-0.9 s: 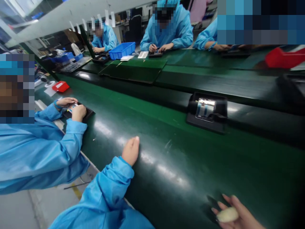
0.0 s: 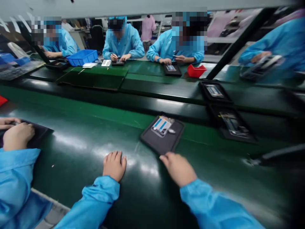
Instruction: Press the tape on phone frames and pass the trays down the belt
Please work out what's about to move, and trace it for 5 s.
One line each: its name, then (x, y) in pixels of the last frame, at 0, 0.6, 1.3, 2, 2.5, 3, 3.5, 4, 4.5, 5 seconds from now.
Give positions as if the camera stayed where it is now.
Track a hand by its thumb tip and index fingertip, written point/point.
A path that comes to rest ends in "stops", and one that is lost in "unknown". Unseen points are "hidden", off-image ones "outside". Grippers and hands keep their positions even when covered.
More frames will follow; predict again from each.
black tray with phone frame: (163, 134) (151, 191) (151, 197) stops
cream-tipped pressing tool: hidden hidden hidden outside (180, 221) (179, 220) (177, 220) (174, 211) (178, 212) (172, 206)
left hand: (123, 157)/(121, 153) (123, 175)/(124, 168) outside/(167, 223) (159, 215)/(159, 214) (159, 213)/(158, 213) (160, 214)/(158, 214) (160, 214)/(158, 214) (159, 213)/(158, 214) (155, 200)/(155, 195) (152, 187)/(151, 183)
right hand: (159, 159)/(162, 161) outside (166, 226)/outside (190, 204)/(187, 200) (185, 216)/(185, 205) (185, 217)/(185, 207) (180, 214)/(177, 205) (176, 205)/(171, 202) (189, 205)/(182, 194) (179, 197)/(173, 187)

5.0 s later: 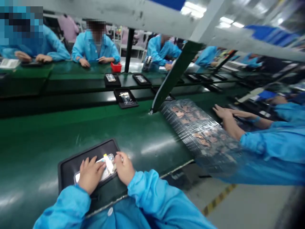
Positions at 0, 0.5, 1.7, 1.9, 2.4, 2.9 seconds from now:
cream-tipped pressing tool: (116, 165) (115, 162) (113, 160) (112, 161) (110, 160) (112, 158)
right hand: (117, 156)/(116, 153) (117, 149)/(115, 150) (116, 155)/(116, 150) (113, 156)/(113, 151) (108, 153)/(108, 154) (114, 147)/(114, 146)

